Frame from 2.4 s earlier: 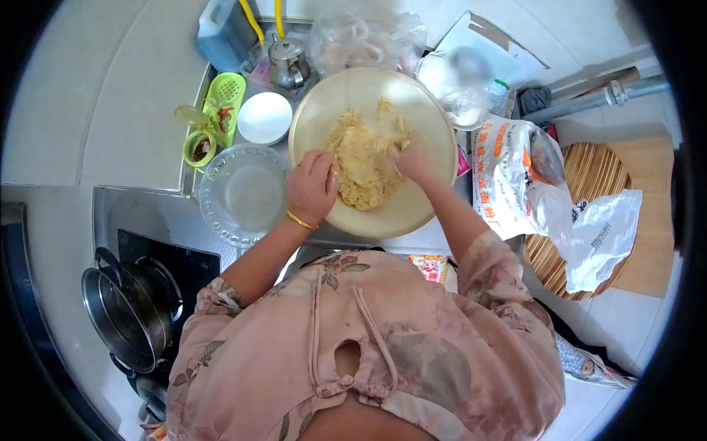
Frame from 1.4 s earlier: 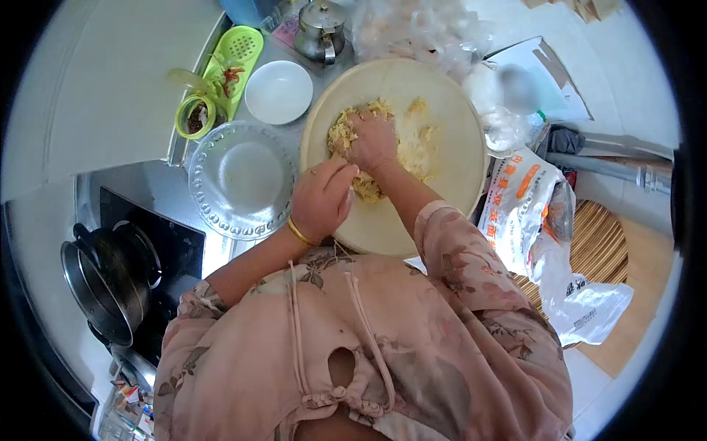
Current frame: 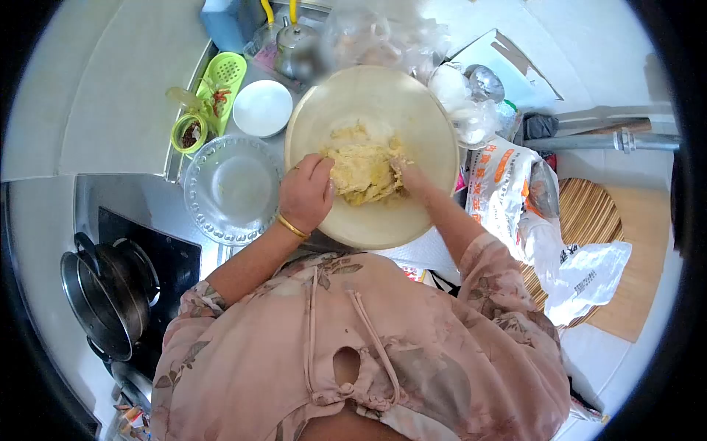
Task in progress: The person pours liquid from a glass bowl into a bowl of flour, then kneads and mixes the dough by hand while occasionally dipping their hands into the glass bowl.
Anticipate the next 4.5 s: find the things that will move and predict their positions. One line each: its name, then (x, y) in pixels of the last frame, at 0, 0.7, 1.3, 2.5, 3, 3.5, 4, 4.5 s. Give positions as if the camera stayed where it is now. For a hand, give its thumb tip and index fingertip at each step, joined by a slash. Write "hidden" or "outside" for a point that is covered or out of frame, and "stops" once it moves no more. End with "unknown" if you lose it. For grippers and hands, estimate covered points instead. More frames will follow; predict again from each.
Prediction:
yellow dough: (362, 168) (377, 166) (377, 152) (373, 143) (367, 129) (358, 188) (357, 167) (351, 134)
left hand: (327, 181)/(329, 161) (361, 185)/(359, 143) (363, 154)/(364, 126) (351, 164)/(362, 116) (353, 137)/(361, 111) (338, 194)/(356, 159) (346, 177)/(338, 153) (344, 168)/(322, 129)
right hand: (391, 159)/(387, 161) (385, 183)/(396, 159) (389, 150)/(387, 125) (394, 160)/(395, 132) (375, 137)/(376, 113) (375, 204)/(372, 184) (374, 171)/(369, 153) (388, 185)/(385, 175)

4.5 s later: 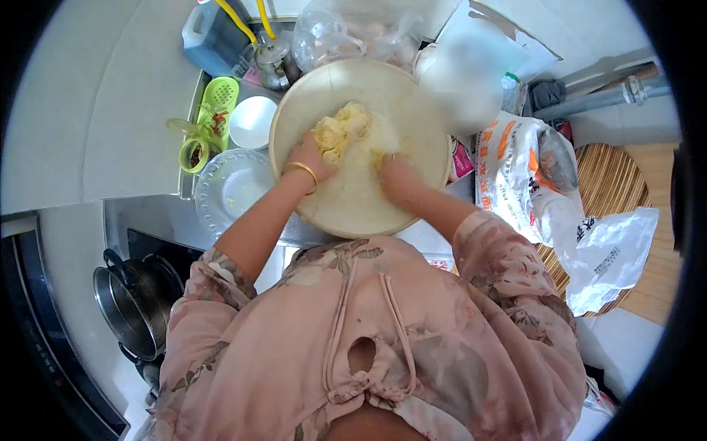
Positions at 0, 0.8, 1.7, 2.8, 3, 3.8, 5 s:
yellow dough: (337, 132) (342, 145) (342, 160) (339, 153) (342, 155) (343, 149) (343, 149)
left hand: (334, 167)/(309, 133) (342, 148)/(337, 148) (346, 139)/(342, 133) (326, 176)/(315, 175) (341, 153)/(328, 148) (344, 131)/(359, 135) (353, 142)/(358, 136)
right hand: (386, 178)/(383, 169) (348, 174)/(350, 173) (345, 149)/(353, 143) (348, 190)/(346, 174) (359, 186)/(354, 174) (406, 116)/(364, 119) (354, 126)/(346, 111)

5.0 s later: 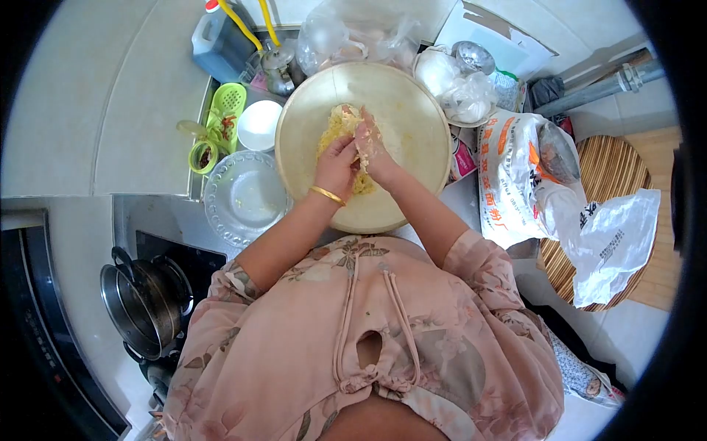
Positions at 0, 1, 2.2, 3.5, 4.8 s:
yellow dough: (345, 146) (345, 146) (353, 149) (365, 164) (363, 144)
left hand: (355, 139)/(361, 134) (356, 163)/(368, 157) (355, 123)/(359, 129) (355, 183)/(362, 142) (347, 158)/(350, 127)
right hand: (356, 124)/(348, 111) (338, 172)/(343, 106) (369, 192)/(366, 182) (360, 185)/(349, 138) (375, 157)/(368, 127)

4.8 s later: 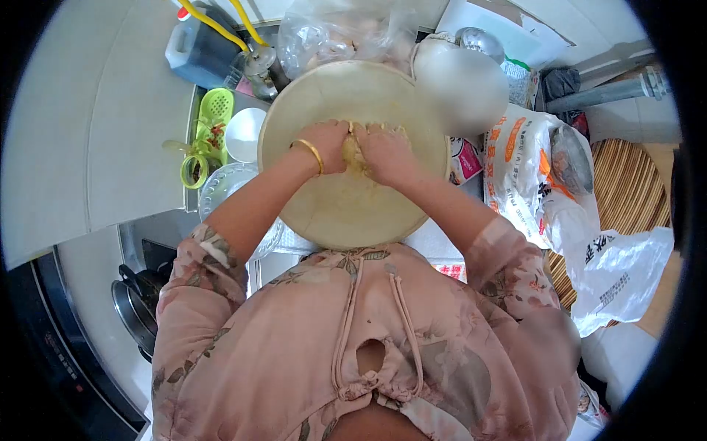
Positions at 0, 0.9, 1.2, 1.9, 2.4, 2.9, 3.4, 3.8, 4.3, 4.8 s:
yellow dough: (355, 152) (357, 193) (356, 183) (347, 164) (336, 159) (329, 160) (323, 160) (323, 160) (319, 162) (335, 152)
left hand: (337, 170)/(340, 134) (343, 207)/(348, 162) (348, 197)/(344, 152) (328, 161)/(354, 163) (327, 165)/(327, 154) (316, 154)/(321, 145) (189, 228)/(193, 222) (207, 244)/(208, 238) (217, 209)/(217, 203) (291, 189)/(289, 179)
right hand: (368, 168)/(359, 135) (366, 204)/(359, 165) (364, 197)/(359, 152) (376, 185)/(379, 185) (342, 186)/(342, 179) (334, 184)/(325, 166) (230, 228)/(232, 214) (237, 221)/(233, 211) (289, 191)/(287, 186) (322, 167)/(323, 154)

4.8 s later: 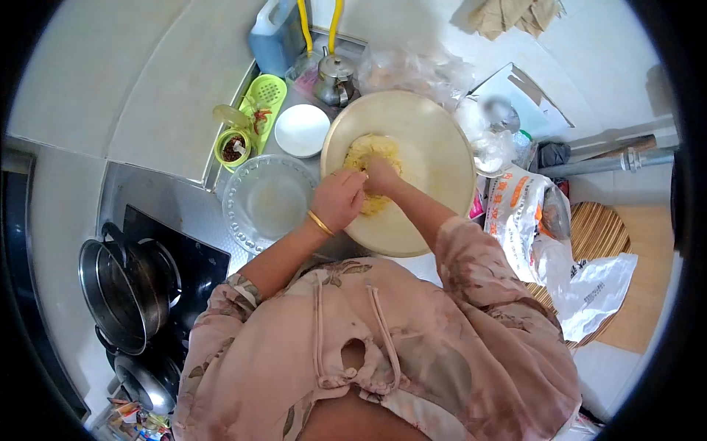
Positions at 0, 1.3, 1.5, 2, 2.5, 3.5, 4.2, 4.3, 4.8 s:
yellow dough: (371, 171) (371, 194) (365, 182) (376, 189) (376, 187) (383, 169) stops
left hand: (360, 188)/(363, 179) (357, 186)/(361, 175) (357, 189)/(360, 175) (357, 186)/(361, 174) (356, 189)/(360, 175) (357, 182)/(360, 167) (358, 186)/(361, 172) (358, 185)/(360, 172) (328, 182)/(325, 178)
right hand: (363, 181)/(364, 170) (365, 177)/(376, 158) (356, 182)/(365, 158) (366, 169)/(376, 154) (347, 171)/(355, 155) (397, 247)/(398, 224) (430, 183)/(430, 179) (413, 221)/(413, 219) (357, 198)/(359, 196)

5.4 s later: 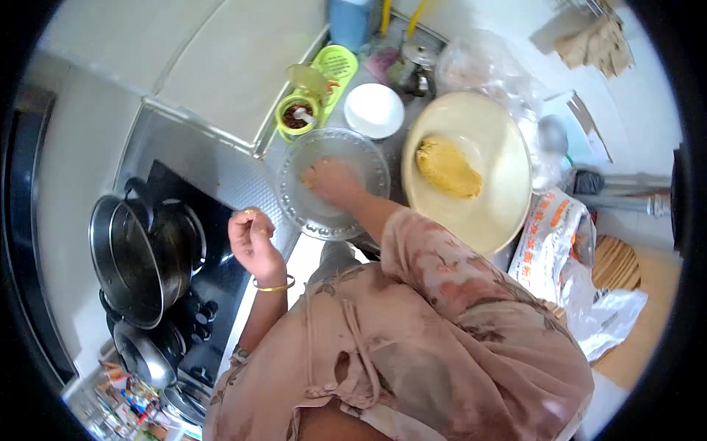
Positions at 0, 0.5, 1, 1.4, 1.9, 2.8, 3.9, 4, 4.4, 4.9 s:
yellow dough: (447, 166) (454, 168) (439, 196) (448, 196) (459, 147) (459, 147) (456, 188) (453, 184) (450, 184) (489, 213)
large beige mixing bowl: (467, 173) (467, 173) (470, 173) (471, 174) (473, 173) (479, 175) (483, 176) (482, 172) (486, 174) (498, 187)
left hand: (259, 220)/(253, 214) (374, 190)/(373, 183) (443, 196)/(447, 187) (441, 197)/(446, 188) (440, 196)/(447, 186) (441, 197)/(446, 186) (443, 198)/(448, 188) (442, 196)/(447, 186) (446, 197)/(453, 186) (491, 166)/(491, 167)
right hand: (311, 182)/(315, 177) (420, 154)/(421, 168) (412, 181)/(411, 178) (445, 201)/(440, 168) (454, 204)/(460, 183) (409, 210)/(402, 184) (449, 208)/(466, 170) (439, 195)/(457, 160) (433, 171)/(447, 141) (497, 201)/(487, 164)

